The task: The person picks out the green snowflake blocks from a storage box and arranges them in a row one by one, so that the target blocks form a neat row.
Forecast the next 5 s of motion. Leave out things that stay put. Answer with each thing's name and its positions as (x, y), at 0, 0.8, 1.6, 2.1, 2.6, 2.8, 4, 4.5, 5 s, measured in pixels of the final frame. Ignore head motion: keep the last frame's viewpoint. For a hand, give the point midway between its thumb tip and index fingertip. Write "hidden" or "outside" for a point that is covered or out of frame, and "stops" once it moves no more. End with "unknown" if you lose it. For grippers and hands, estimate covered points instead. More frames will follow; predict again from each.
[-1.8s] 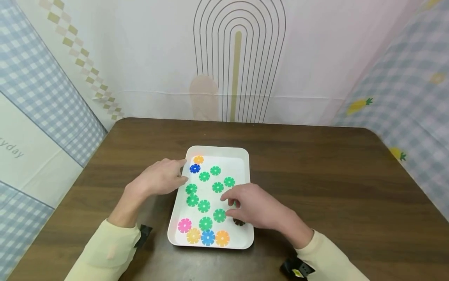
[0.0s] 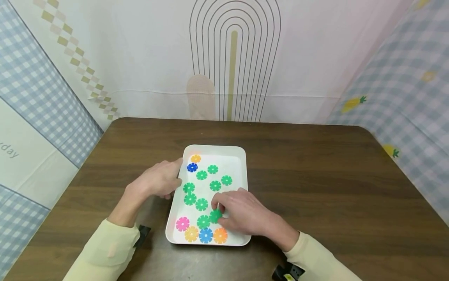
green snowflake block: (215, 215) (214, 209) (236, 179) (246, 171) (250, 175) stops
right hand: (218, 216) (218, 210) (240, 178) (250, 171) (254, 173) (254, 175) (255, 175) (238, 181) (230, 191)

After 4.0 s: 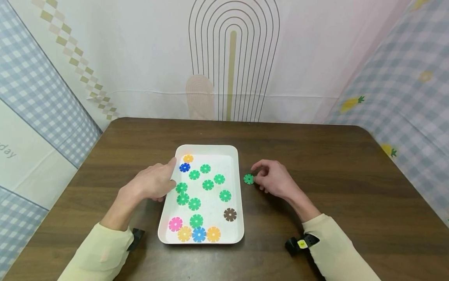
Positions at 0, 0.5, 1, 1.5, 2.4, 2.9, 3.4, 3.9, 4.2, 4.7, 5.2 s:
green snowflake block: (225, 195) (225, 195) (225, 195) (226, 195) (226, 195) (224, 196) (224, 196) (224, 189) (227, 183) (233, 176) (250, 168)
right hand: (254, 175) (237, 181) (229, 191) (228, 194) (227, 196) (225, 196) (226, 195) (227, 188) (230, 183) (237, 176) (253, 167)

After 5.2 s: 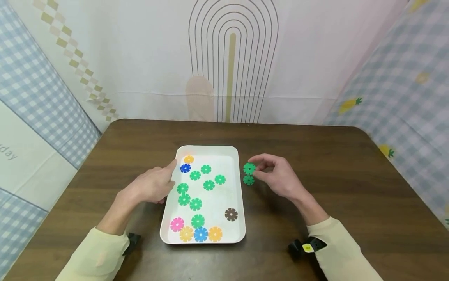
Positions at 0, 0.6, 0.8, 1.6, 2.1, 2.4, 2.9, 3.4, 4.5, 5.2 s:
green snowflake block: (249, 169) (260, 172) (261, 174) (262, 178) stops
right hand: (253, 168) (263, 171) (264, 173) (266, 178) (266, 178) (267, 178) (253, 172) (232, 172) (223, 178) (224, 181)

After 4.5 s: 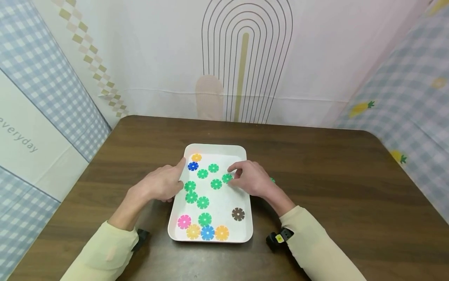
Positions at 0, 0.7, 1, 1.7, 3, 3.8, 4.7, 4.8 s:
green snowflake block: (227, 179) (229, 180) (229, 181) (230, 182) (229, 182) (229, 182) (237, 169) (241, 167)
right hand: (230, 178) (231, 181) (231, 180) (233, 182) (232, 183) (233, 182) (242, 168) (245, 167)

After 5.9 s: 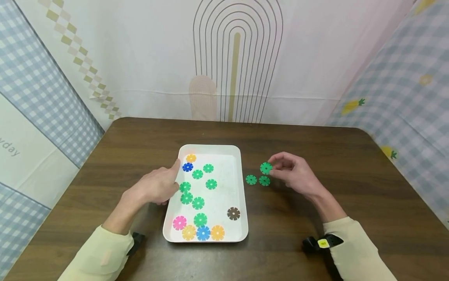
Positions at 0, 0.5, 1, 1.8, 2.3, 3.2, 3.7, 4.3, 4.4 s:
green snowflake block: (266, 168) (274, 171) (279, 179) stops
right hand: (270, 168) (278, 171) (281, 177) (282, 179) (282, 179) (266, 173) (237, 173) (219, 177) (219, 178)

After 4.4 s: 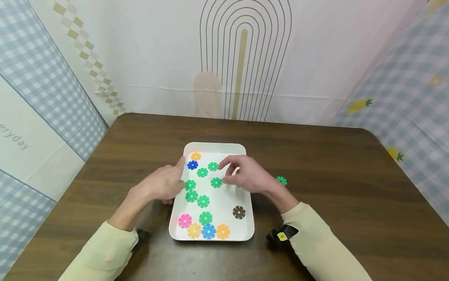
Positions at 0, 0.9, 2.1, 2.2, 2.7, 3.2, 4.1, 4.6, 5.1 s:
green snowflake block: (216, 183) (216, 183) (215, 183) (215, 183) (213, 185) (213, 183) (233, 171) (240, 169) (253, 168)
right hand: (222, 176) (218, 179) (217, 182) (217, 183) (215, 184) (216, 182) (236, 171) (244, 169) (256, 167)

